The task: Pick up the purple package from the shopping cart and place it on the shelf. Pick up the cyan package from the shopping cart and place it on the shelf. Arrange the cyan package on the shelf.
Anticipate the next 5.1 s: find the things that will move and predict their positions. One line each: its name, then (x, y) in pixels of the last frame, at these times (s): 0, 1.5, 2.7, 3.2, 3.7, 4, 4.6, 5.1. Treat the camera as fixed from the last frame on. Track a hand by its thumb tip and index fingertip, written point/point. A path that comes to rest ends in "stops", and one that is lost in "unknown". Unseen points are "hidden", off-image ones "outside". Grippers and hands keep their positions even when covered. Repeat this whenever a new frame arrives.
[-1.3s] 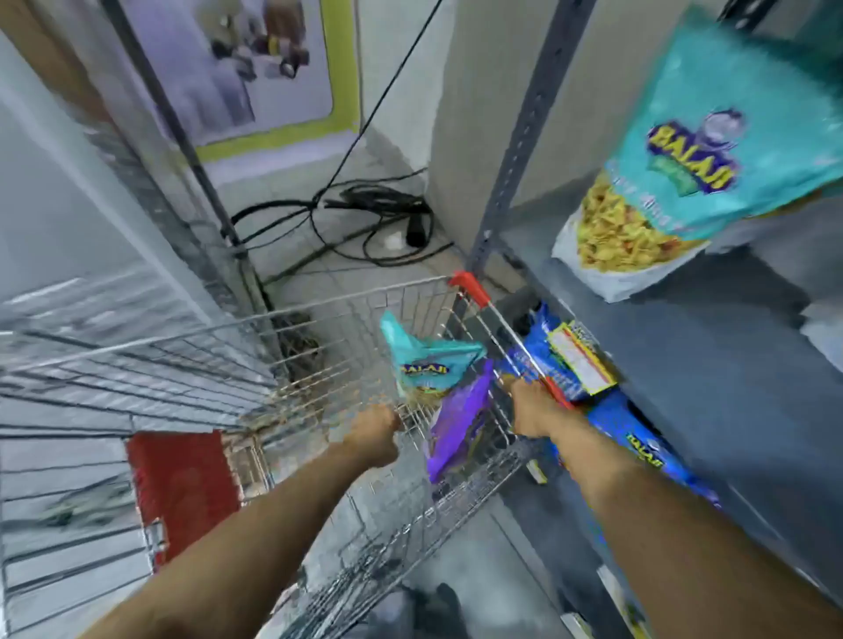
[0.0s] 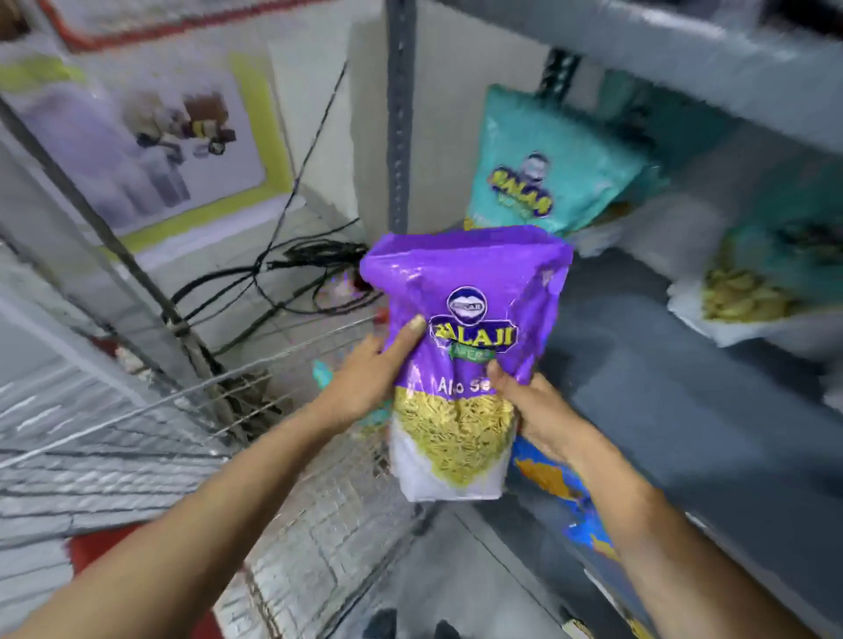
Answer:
purple Balaji Aloo Sev packet: (464, 358) outside stops
cyan Balaji Khatta Mitha packet: (345, 393) (345, 393) (365, 392) (429, 348) (706, 314) (716, 320) (710, 313) (713, 322)
cyan Balaji Khatta Mitha packet: (533, 184) (533, 184) (533, 184) (533, 184) (533, 184) (533, 184) (522, 205) (526, 197)
left hand: (421, 322)/(430, 367) (635, 377)/(635, 389) (361, 397)/(358, 394) (410, 310)/(400, 331) (689, 285)/(674, 282) (690, 306)/(680, 296) (535, 312)/(468, 244) (525, 296)/(465, 237)
right hand: (480, 371)/(468, 357) (802, 457)/outside (373, 393)/(383, 396) (460, 321)/(453, 332) (759, 312)/(755, 299) (743, 329)/(729, 322) (630, 387)/(679, 361) (625, 393)/(675, 374)

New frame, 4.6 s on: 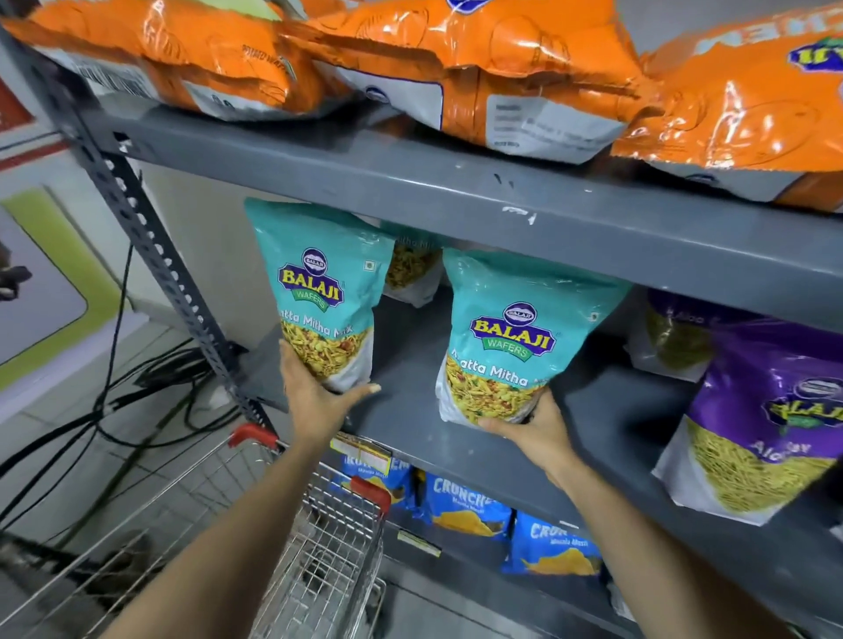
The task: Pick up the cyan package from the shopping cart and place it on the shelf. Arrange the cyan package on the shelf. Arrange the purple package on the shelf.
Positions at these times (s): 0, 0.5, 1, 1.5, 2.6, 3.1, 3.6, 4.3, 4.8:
purple Balaji Aloo Sev packet: (771, 424) (771, 424) (771, 424) (771, 424) (730, 423) (717, 421) (720, 419) (755, 429) (729, 419)
cyan Balaji Khatta Mitha packet: (320, 295) (318, 288) (318, 289) (320, 293) (519, 374) stops
left hand: (377, 384)/(293, 339) (366, 371)/(287, 334) (366, 369)/(286, 335) (358, 378)/(296, 358) (710, 506)/(678, 450) (708, 507)/(664, 440) (713, 503)/(659, 427) (742, 376)/(711, 343) (707, 505)/(660, 424)
right hand: (477, 427)/(513, 382) (474, 436)/(514, 395) (475, 430)/(514, 392) (486, 442)/(528, 389) outside outside outside outside (774, 517)/(786, 491)

